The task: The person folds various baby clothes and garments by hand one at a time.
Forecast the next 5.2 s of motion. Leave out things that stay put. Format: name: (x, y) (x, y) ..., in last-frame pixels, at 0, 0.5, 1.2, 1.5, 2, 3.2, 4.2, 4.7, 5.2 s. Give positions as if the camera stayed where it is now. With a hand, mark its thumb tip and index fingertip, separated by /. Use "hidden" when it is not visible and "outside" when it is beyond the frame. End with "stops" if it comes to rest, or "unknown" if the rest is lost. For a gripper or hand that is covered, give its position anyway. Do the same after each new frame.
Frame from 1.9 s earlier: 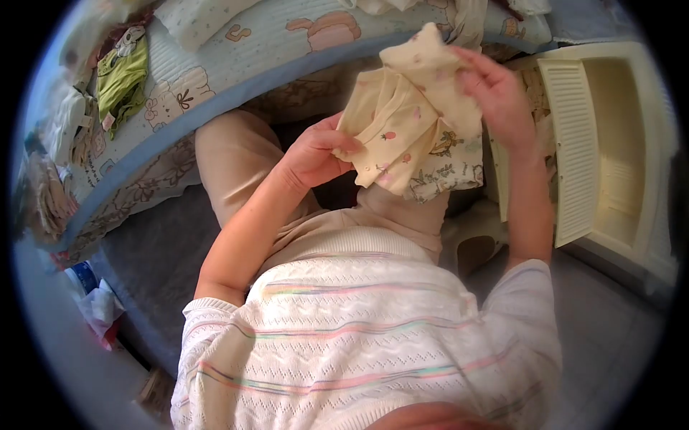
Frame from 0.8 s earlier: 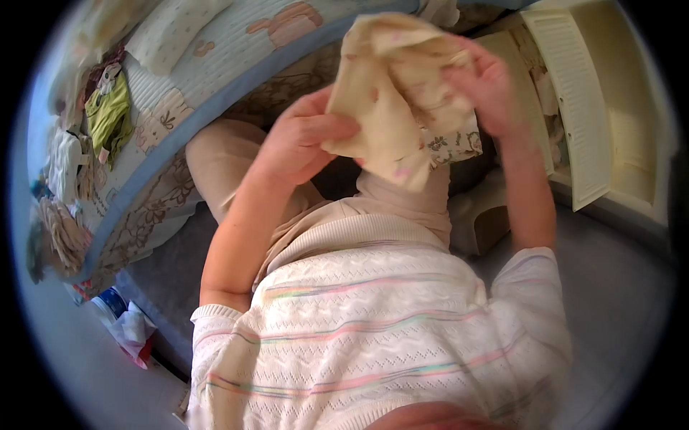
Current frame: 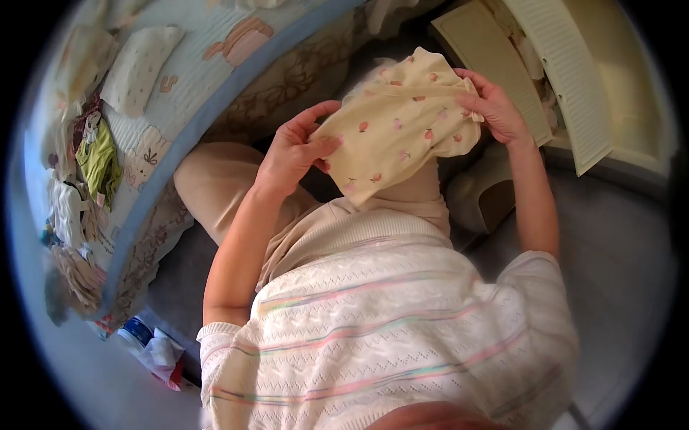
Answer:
yellow fruit-print baby bodysuit: (398, 121) (408, 119) (389, 128) (334, 159) (335, 152) (328, 156) (330, 156) (321, 149) (312, 146)
left hand: (337, 140)/(340, 114) (346, 133)/(348, 109) (342, 160)/(341, 151) (241, 217)/(232, 208) (201, 229)/(200, 205) (243, 190)/(229, 163) (230, 216)/(234, 198) (214, 196)/(208, 176) (196, 195)/(198, 181)
right hand: (459, 94)/(452, 76) (474, 88)/(477, 82) (458, 85)/(455, 73) (453, 91)/(450, 81) (451, 91)/(444, 78) (450, 92)/(441, 79) (453, 86)/(442, 75) (487, 76)/(470, 60) (483, 66)/(466, 50)

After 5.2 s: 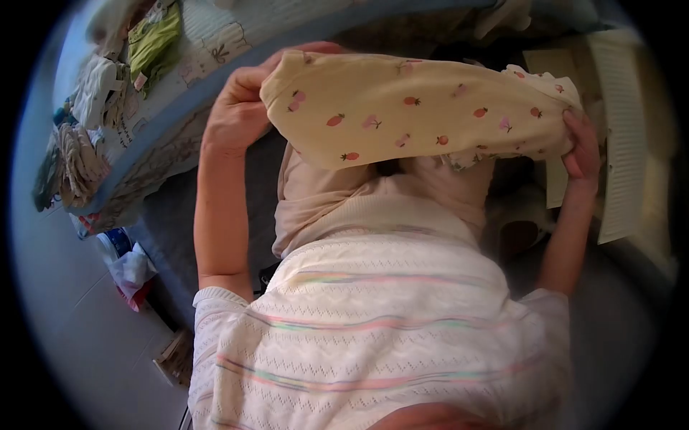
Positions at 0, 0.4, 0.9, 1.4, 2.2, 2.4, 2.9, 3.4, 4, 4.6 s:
yellow fruit-print baby bodysuit: (420, 110) (435, 108) (403, 128) (385, 131) (401, 118) (380, 124) (410, 113) (428, 104) (426, 123) (435, 124)
left hand: (292, 99)/(304, 84) (267, 131)/(266, 125) (276, 167)/(281, 161) (292, 155)/(289, 133) (262, 163)/(262, 153) (262, 160)/(271, 129) (311, 136)/(316, 108) (318, 141)/(311, 140) (323, 128)/(316, 122) (315, 125)/(303, 106)
right hand: (570, 113)/(559, 93) (578, 122)/(578, 113) (545, 122)/(537, 117) (468, 104)/(458, 87) (327, 142)/(318, 127) (319, 173)/(304, 153) (379, 149)/(366, 134) (392, 127)/(384, 119) (523, 104)/(524, 97) (544, 113)/(545, 98)

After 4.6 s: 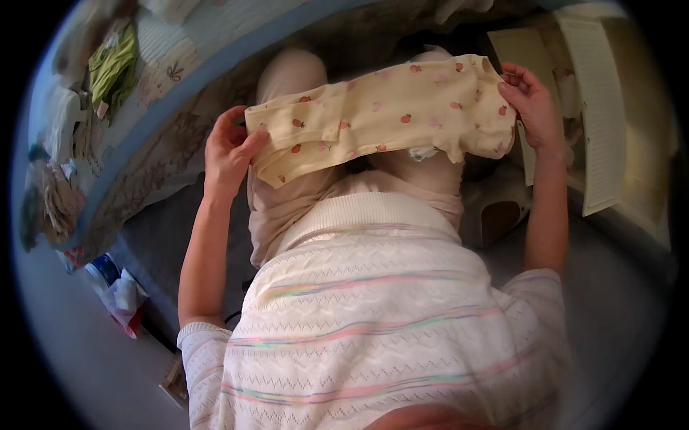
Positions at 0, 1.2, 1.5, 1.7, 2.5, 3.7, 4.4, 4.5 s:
yellow fruit-print baby bodysuit: (382, 111) (363, 107) (362, 106) (374, 104) (367, 112) (459, 80) (399, 68) (413, 77)
left hand: (262, 130)/(249, 112) (467, 118)/(472, 95) (463, 125)/(477, 103) (467, 158)/(485, 140) (249, 127)/(237, 118) (481, 108)/(464, 57) (344, 57)/(364, 49) (360, 65)/(371, 50)
right hand: (502, 83)/(502, 69) (497, 124)/(497, 108) (495, 110)/(494, 120) (498, 103)/(495, 112) (475, 106)/(494, 86) (462, 123)/(497, 78) (507, 40)/outside (521, 51)/(506, 11)

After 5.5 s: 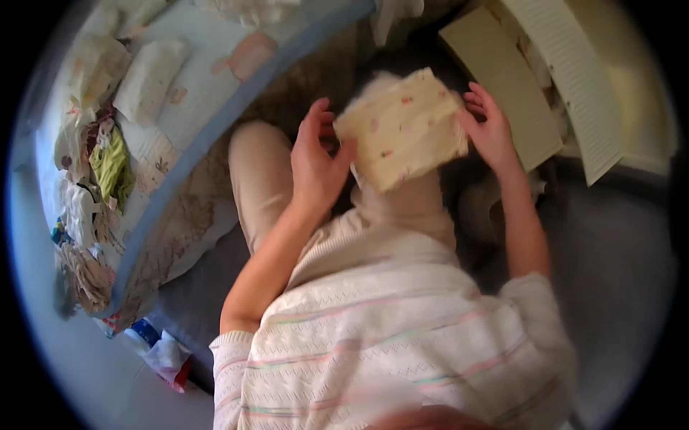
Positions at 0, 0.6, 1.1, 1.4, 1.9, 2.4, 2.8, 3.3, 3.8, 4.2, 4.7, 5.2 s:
yellow fruit-print baby bodysuit: (403, 127) (418, 118) (412, 111) (406, 110) (352, 139) stops
white baby garment with blue print: hidden outside outside outside outside (503, 24) (334, 50) (285, 119) (213, 158) (315, 97) (373, 129) (398, 151)
left hand: (354, 144)/(335, 106) (407, 188)/(409, 137) (375, 146)/(368, 113) (365, 146)/(359, 114) (332, 114)/(320, 88) (293, 78)/(339, 62) (295, 133)/(302, 95) (262, 163)/(266, 126) (302, 171)/(283, 101) (266, 136)/(249, 93) (345, 147)/(358, 133) (383, 173)/(383, 130)
right hand: (457, 112)/(463, 88) (445, 14)/outside outside outside unknown

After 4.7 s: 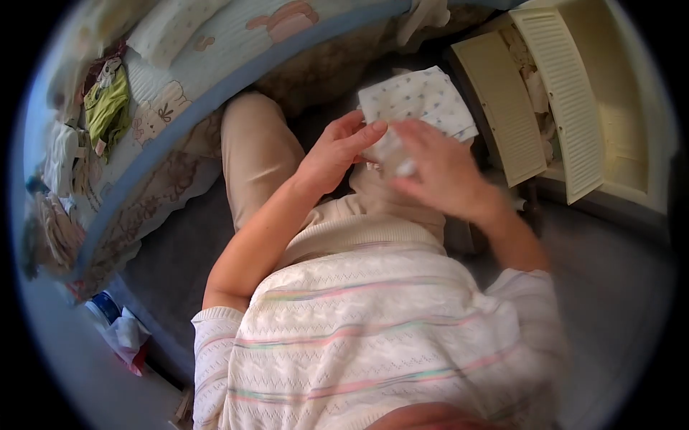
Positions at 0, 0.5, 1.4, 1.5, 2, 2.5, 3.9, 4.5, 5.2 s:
white baby garment with blue print: (418, 107) (426, 135) (413, 132) stops
white dotted footed baby garment: (174, 27) (174, 27) (177, 24) (185, 16) (221, 17) (223, 44) (226, 50) (229, 38) (262, 31)
left hand: (377, 123)/(382, 115) (406, 154)/(409, 117) (203, 36)/outside (186, 35)/(192, 4) (153, 43)/(165, 16) (170, 68)/(187, 58) (204, 156)/(206, 144) (142, 150)/(155, 121) (199, 48)/(194, 34)
right hand: (415, 156)/(413, 111) (468, 121)/(476, 100) (488, 106)/(491, 86) (483, 96)/(483, 74) (289, 5)/(270, 16) (183, 24)/(183, 20) outside outside outside

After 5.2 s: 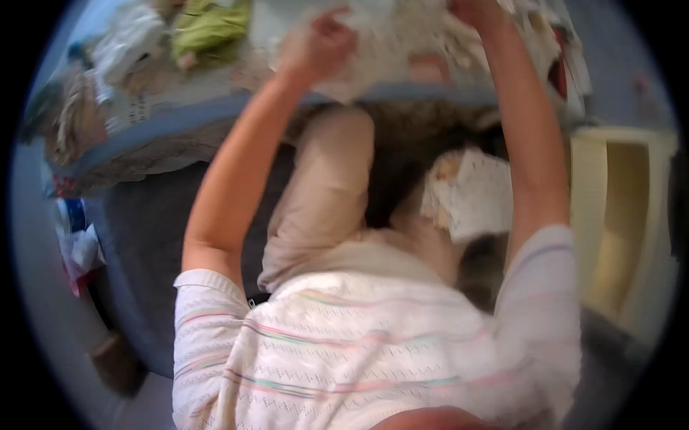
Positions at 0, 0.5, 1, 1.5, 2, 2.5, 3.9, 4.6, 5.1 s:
white dotted footed baby garment: (388, 48) (338, 39) (333, 38) (456, 112) (486, 194) (479, 194) (452, 74) outside outside
left hand: (354, 35)/(350, 18) (330, 3)/outside (308, 60)/(261, 29) (397, 76)/(399, 54) (471, 186)/(462, 140) (465, 181)/(453, 164) (407, 40)/(414, 49) outside outside
right hand: outside (346, 15)/outside (358, 17)/(358, 10) (497, 69)/(471, 39) (513, 194)/(509, 185) (507, 198)/(495, 193) (508, 67)/(488, 56) outside outside

